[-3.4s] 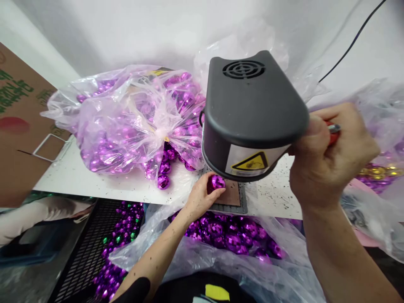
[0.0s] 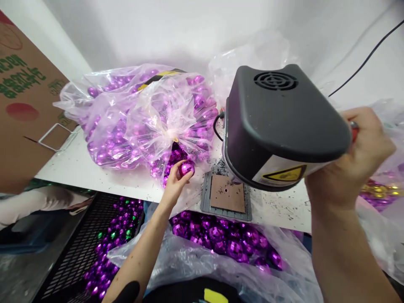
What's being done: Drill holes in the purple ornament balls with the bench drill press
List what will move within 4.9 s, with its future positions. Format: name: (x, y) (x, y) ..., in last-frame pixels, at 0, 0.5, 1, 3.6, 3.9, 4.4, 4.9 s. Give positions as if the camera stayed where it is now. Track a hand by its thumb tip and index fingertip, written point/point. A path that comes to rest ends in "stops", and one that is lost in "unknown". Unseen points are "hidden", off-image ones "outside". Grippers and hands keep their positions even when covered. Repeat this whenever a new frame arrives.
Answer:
drill press feed lever with red grip: (353, 132) (352, 132) (352, 132) (298, 219) (301, 218) (360, 140) (355, 133)
purple faceted ornament ball: (187, 169) (206, 189) (224, 188) (230, 188) (230, 189) (215, 235) hidden
left hand: (192, 172)/(187, 160) (208, 186)/(209, 178) (228, 195)/(225, 179) (236, 194)/(233, 183) (235, 194)/(230, 182) (215, 241)/(219, 224) unknown
right hand: (333, 115)/(313, 132) (323, 115)/(314, 130) (346, 113)/(311, 130) (274, 204)/(277, 203) (285, 202)/(281, 199) (339, 123)/(313, 137) (333, 116)/(314, 133)

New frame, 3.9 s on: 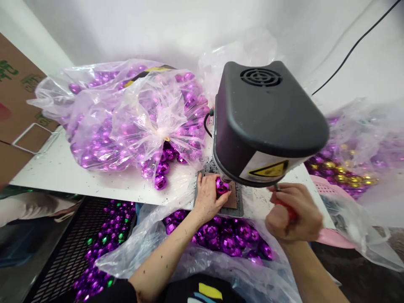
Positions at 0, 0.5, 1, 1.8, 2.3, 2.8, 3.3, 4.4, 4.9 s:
drill press feed lever with red grip: (287, 210) (338, 134) (334, 127) (331, 124) (331, 125) (331, 125) (331, 126) hidden (333, 125)
purple faceted ornament ball: (222, 186) (209, 232) hidden hidden hidden hidden hidden hidden hidden
purple faceted ornament ball: hidden hidden hidden (162, 175) (195, 187) (211, 186) (203, 194) hidden hidden
purple faceted ornament ball: (160, 182) (160, 182) (160, 182) (160, 182) (160, 182) (160, 182) (160, 182) (154, 181) (187, 186)
left hand: (227, 190)/(223, 178) (209, 237)/(212, 220) unknown
right hand: (273, 196)/(270, 194) (320, 117)/(297, 132) (315, 111)/(298, 129) (309, 109)/(297, 127) (308, 109)/(296, 127) (327, 107)/(300, 129) (322, 108)/(296, 125) unknown

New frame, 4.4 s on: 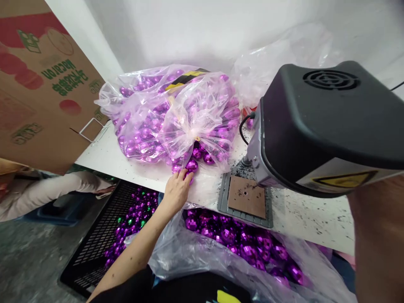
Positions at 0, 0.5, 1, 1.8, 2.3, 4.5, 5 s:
purple faceted ornament ball: (183, 176) (217, 185) (240, 186) (247, 188) (238, 185) (251, 191) (251, 190)
left hand: (187, 183)/(194, 174) (214, 182)/(217, 172) (245, 191)/(241, 179) (254, 193)/(251, 184) (240, 185)/(239, 179) (257, 199)/(257, 185) (258, 199)/(257, 184)

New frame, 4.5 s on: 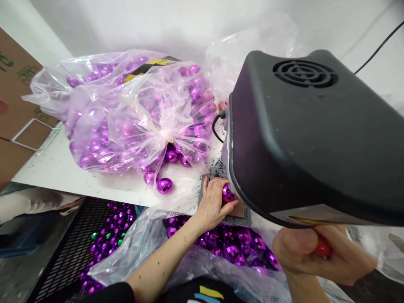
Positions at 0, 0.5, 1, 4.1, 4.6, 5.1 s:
drill press feed lever with red grip: hidden hidden outside hidden (390, 145) (390, 145)
purple faceted ornament ball: (229, 193) (229, 192) (214, 221) hidden hidden hidden
purple faceted ornament ball: (165, 186) (165, 186) (165, 186) (166, 188) (195, 197) (215, 194)
left hand: (235, 200)/(235, 186) (236, 201)/(234, 184) (224, 231)/(222, 207) (169, 191)/(171, 177) (190, 190)/(199, 186) (219, 194)/(216, 182)

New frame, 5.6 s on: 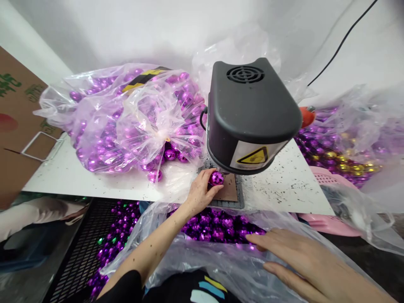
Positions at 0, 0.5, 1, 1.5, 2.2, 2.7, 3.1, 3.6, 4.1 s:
drill press feed lever with red grip: (306, 116) (306, 116) (308, 120) (300, 194) (284, 201) (273, 200) (322, 173) (320, 144) (311, 117)
left hand: (221, 184)/(218, 171) (226, 187)/(221, 171) (228, 187)/(223, 172) (225, 187)/(224, 174) (227, 188)/(226, 176) (227, 188)/(227, 174) (226, 187)/(224, 174) (186, 169)/(192, 158) (190, 171)/(190, 162)

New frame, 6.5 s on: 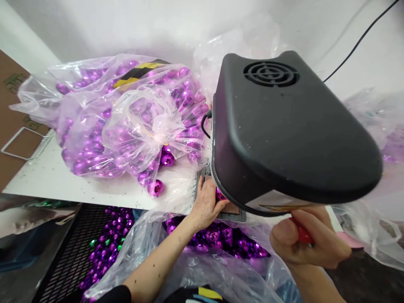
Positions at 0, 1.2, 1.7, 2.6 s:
drill press feed lever with red grip: (302, 232) hidden (348, 136) (352, 136)
left hand: (231, 199)/(227, 183) (225, 205)/(222, 188) (173, 169)/(178, 160) (205, 198)/(204, 184)

